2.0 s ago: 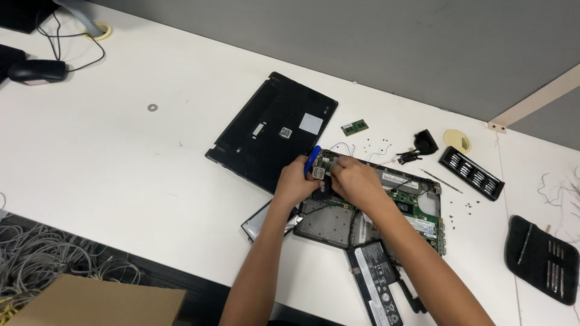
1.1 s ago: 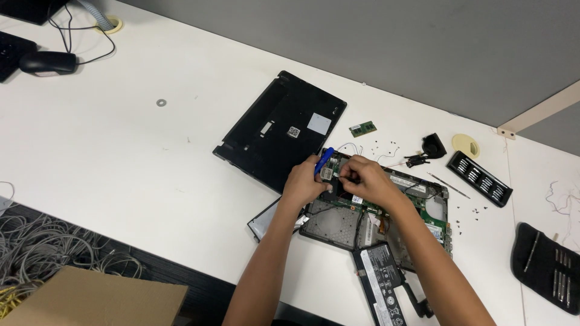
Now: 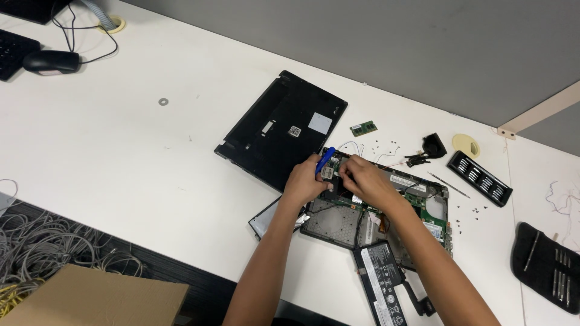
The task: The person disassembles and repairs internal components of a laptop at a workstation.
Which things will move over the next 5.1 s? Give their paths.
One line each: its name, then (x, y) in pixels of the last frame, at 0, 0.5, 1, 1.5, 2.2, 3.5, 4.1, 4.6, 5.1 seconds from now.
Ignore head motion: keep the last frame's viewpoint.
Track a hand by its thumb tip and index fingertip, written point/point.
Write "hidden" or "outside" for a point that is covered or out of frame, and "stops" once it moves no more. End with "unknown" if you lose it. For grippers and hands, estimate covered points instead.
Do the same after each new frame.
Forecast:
blue-handled screwdriver: (324, 161) (325, 161) (326, 162) (325, 162) (324, 162) (322, 162) (360, 164) (388, 158) (374, 158)
left hand: (331, 190)/(323, 166) (332, 190)/(324, 166) (331, 190)/(324, 166) (331, 190)/(323, 167) (331, 191)/(323, 166) (329, 188)/(321, 167) (347, 175)/(352, 168) (340, 180)/(343, 169) (330, 192)/(332, 182)
right hand: (345, 179)/(345, 172) (343, 175)/(346, 171) (341, 178)/(342, 174) (340, 180)/(343, 178) (340, 178)/(340, 175) (345, 167)/(339, 169) (354, 171)/(361, 146) (377, 164)/(382, 155) (363, 165)/(368, 157)

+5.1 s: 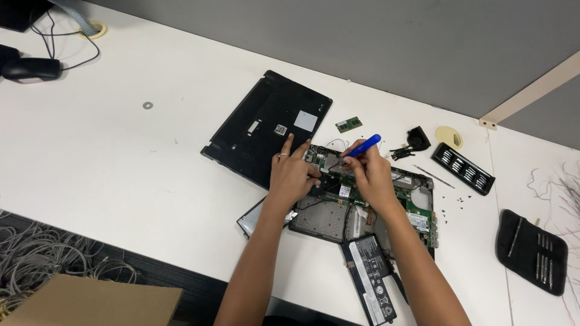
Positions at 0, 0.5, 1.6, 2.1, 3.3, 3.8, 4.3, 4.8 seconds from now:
blue-handled screwdriver: (358, 150) (354, 152) (338, 148) (343, 150) (345, 143) (341, 143) (343, 141) (347, 144)
left hand: (318, 186)/(319, 175) (319, 186)/(320, 176) (358, 145)/(357, 137) (361, 150)/(371, 130) (350, 145)/(356, 126) (347, 144)/(353, 126) (348, 142)/(355, 125) (347, 143)/(357, 128)
right hand: (348, 157)/(353, 149) (344, 159)/(348, 150) (335, 163)/(340, 159) (339, 164)/(337, 162) (334, 160)/(339, 155) (333, 160)/(337, 154) (335, 159)/(337, 149) (338, 160)/(338, 154)

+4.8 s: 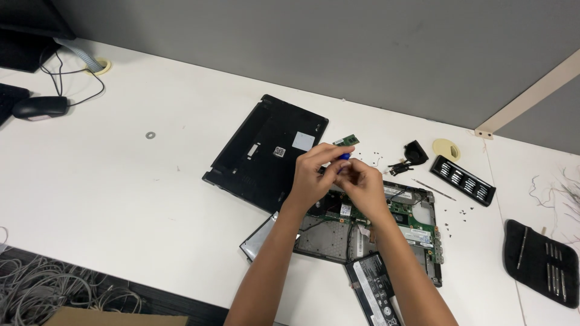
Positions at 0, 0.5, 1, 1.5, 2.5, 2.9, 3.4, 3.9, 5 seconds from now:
blue-handled screwdriver: (343, 160) (343, 160) (342, 161) (339, 162) (344, 165) (339, 162) (343, 164) (345, 160) (371, 177)
left hand: (343, 160)/(351, 146) (341, 159)/(350, 146) (343, 161)/(348, 148) (345, 160)/(347, 149) (348, 165)/(354, 154) (344, 161)/(349, 151) (341, 160)/(353, 151) (344, 159)/(355, 145) (321, 226)/(319, 191)
right hand: (336, 176)/(336, 170) (335, 175)/(334, 169) (333, 174)/(339, 170) (337, 177)/(336, 170) (339, 180)/(339, 174) (336, 177)/(333, 169) (338, 174)/(341, 164) (339, 174)/(341, 162) (352, 187)/(356, 179)

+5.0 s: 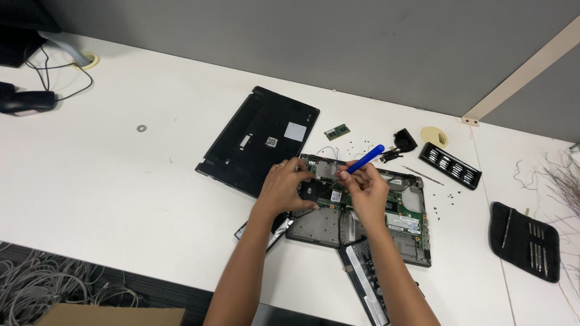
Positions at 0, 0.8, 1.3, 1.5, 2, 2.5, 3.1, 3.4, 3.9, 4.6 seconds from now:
blue-handled screwdriver: (361, 163) (338, 166) (327, 170) (325, 170) (323, 168) (318, 172) (309, 173) (318, 175) (310, 165) (306, 169)
left hand: (314, 212)/(312, 179) (303, 188)/(309, 176) (311, 188)/(311, 174) (309, 187)/(310, 174) (308, 186)/(309, 173) (306, 185)/(309, 173) (307, 184)/(307, 172) (299, 155)/(303, 149) (323, 166)/(317, 151) (313, 167)/(315, 155)
right hand: (343, 173)/(347, 165) (325, 179)/(325, 169) (313, 182)/(315, 174) (312, 183)/(312, 175) (310, 183)/(311, 174) (313, 185)/(307, 178) (296, 188)/(308, 177) (300, 184)/(311, 180) (302, 187)/(311, 183) (306, 185)/(306, 177)

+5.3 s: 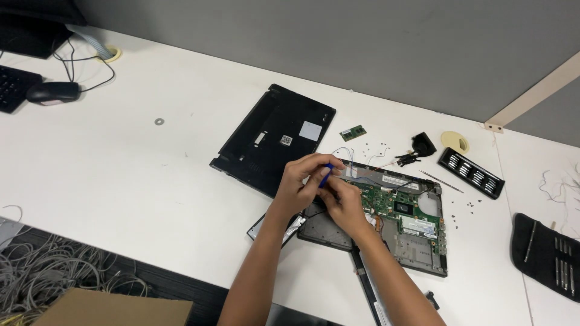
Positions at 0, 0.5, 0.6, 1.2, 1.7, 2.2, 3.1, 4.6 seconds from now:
left hand: (327, 168)/(339, 163) (330, 172)/(340, 165) (330, 171)/(338, 166) (328, 172)/(337, 160) (327, 172)/(332, 159) (331, 177)/(335, 162) (322, 165)/(330, 154) (261, 146)/(262, 136)

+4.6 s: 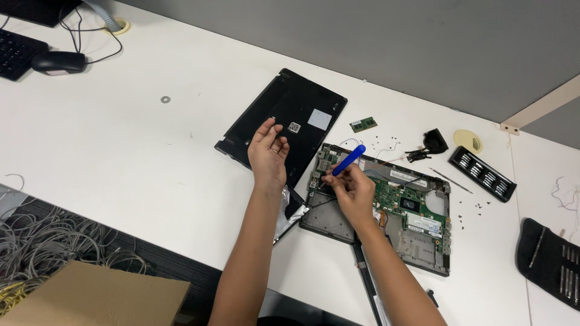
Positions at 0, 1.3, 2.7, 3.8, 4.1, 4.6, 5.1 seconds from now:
blue-handled screwdriver: (345, 163) (342, 159) (335, 161) (336, 158) (329, 155) (331, 159) (332, 159)
left hand: (272, 130)/(274, 120) (339, 160)/(349, 139) (338, 156)/(349, 146) (345, 164)/(343, 143) (342, 158)/(341, 134) (335, 152)/(346, 140) (336, 159)/(345, 142)

